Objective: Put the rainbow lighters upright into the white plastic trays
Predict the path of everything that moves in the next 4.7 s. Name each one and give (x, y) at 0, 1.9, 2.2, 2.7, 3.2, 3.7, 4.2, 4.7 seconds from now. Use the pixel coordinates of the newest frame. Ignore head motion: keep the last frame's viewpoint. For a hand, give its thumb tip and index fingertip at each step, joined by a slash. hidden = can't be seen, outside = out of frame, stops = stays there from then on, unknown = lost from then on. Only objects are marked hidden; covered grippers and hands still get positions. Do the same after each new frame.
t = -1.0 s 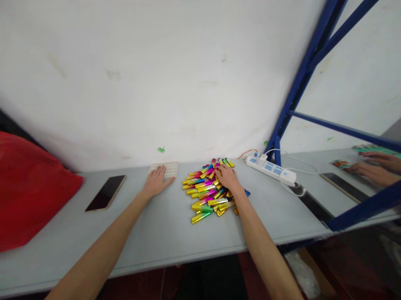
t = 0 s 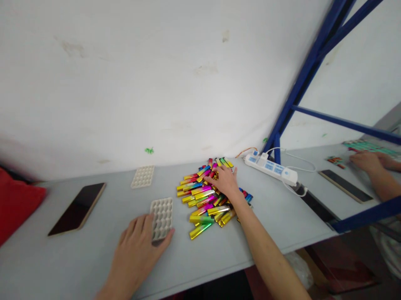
white plastic tray: (162, 218) (184, 199) (183, 199) (185, 199) (188, 200) (185, 202) (190, 199) (189, 198)
red and gold lighter: hidden (204, 173) (205, 177) (204, 176) (185, 179) (171, 188) (161, 190) (161, 190)
left hand: (164, 232)/(158, 219) (173, 210)/(173, 192) (170, 212)/(171, 192) (173, 211)/(173, 192) (177, 213)/(177, 194) stops
right hand: (205, 175)/(211, 173) (198, 166)/(207, 181) (197, 172)/(207, 184) (198, 170)/(203, 178) (185, 175)/(195, 184) (171, 190)/(178, 192) (203, 182)/(203, 183) (214, 220)/(209, 216)

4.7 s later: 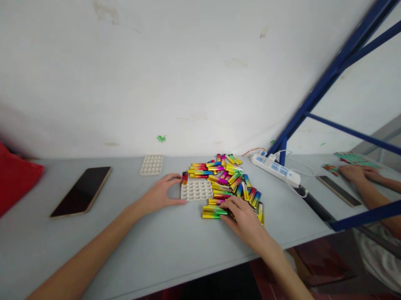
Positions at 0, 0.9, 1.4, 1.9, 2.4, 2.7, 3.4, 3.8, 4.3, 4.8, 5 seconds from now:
white plastic tray: (197, 190) (191, 192) (191, 192) (188, 194) (186, 194) (196, 191) (197, 189) (197, 190) (193, 191) stops
green and gold lighter: (221, 211) (200, 180) (201, 177) (192, 181) (186, 181) (183, 179) stops
silver and gold lighter: hidden hidden hidden hidden hidden hidden (232, 198) (219, 166) (203, 175) (200, 175) (198, 177)
right hand: (223, 212)/(218, 208) (189, 174)/(199, 186) (191, 173)/(196, 182) (183, 179)/(191, 187) (184, 186)/(186, 185) (206, 186)/(206, 188) (234, 199)/(231, 197) (212, 163)/(214, 165) (196, 165)/(201, 180) (194, 171)/(200, 182) (190, 176)/(197, 183)

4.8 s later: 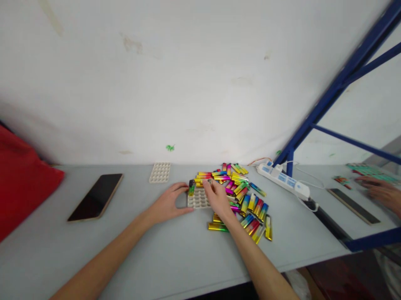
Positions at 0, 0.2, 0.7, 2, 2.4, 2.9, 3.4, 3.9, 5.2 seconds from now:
silver and gold lighter: (206, 184) (205, 186) (196, 193) (191, 194) (191, 194) (191, 194) (191, 194) hidden hidden
pink and gold lighter: hidden hidden hidden (224, 186) (218, 177) (213, 187) (206, 185) (196, 194) (192, 195)
right hand: (201, 180)/(207, 191) (197, 185)/(204, 192) (186, 194)/(194, 197) (224, 189)/(227, 187) (217, 165)/(218, 169) (202, 180)/(210, 194) (199, 185)/(201, 191) (191, 199)/(195, 201) (214, 184)/(210, 181)

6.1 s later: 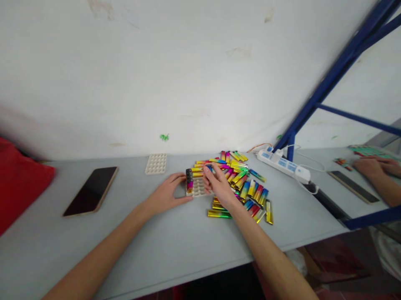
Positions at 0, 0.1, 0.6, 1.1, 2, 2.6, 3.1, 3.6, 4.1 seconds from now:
blue and gold lighter: (209, 168) (209, 170) (206, 181) (206, 175) (193, 190) (186, 191) stops
right hand: (200, 164)/(203, 172) (200, 164)/(202, 177) (201, 168)/(205, 188) (197, 170)/(197, 180) (188, 192)/(189, 190) (224, 157)/(222, 160) (220, 156)/(226, 155) (230, 156)/(228, 153) (232, 154)/(232, 153)

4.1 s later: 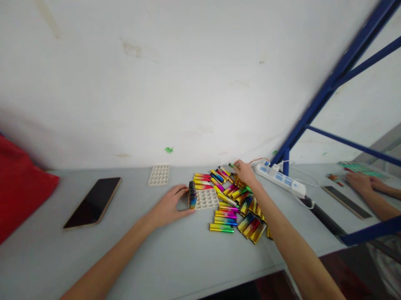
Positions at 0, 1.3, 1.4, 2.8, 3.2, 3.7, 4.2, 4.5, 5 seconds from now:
white plastic tray: (205, 199) (201, 201) (201, 201) (202, 205) (203, 205) (202, 206) (197, 207) stops
green and gold lighter: (234, 166) (212, 187) (213, 188) (196, 190) stops
silver and gold lighter: hidden hidden hidden hidden (224, 167) (212, 177) (206, 190) stops
right hand: (233, 167)/(232, 166) (210, 173)/(204, 192) (210, 174)/(203, 190) (229, 169)/(226, 170) (222, 168)/(222, 171) (207, 170)/(211, 177) (195, 191)/(204, 199) (195, 186)/(204, 197) (194, 187)/(202, 196)

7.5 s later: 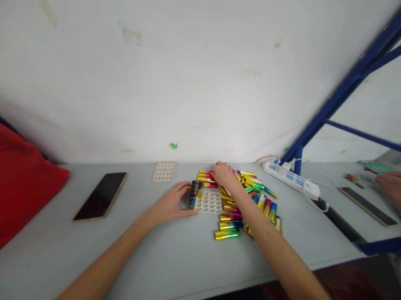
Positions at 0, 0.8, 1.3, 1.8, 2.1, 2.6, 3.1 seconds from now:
red and gold lighter: (212, 172) (219, 174) (217, 178) (213, 180) (208, 188) (203, 190) (199, 191)
right hand: (213, 171)/(211, 172) (219, 161)/(217, 169) (205, 171)/(215, 185) (205, 175)/(209, 186) (200, 184)/(207, 193) (197, 196)/(205, 201) (221, 168)/(226, 185)

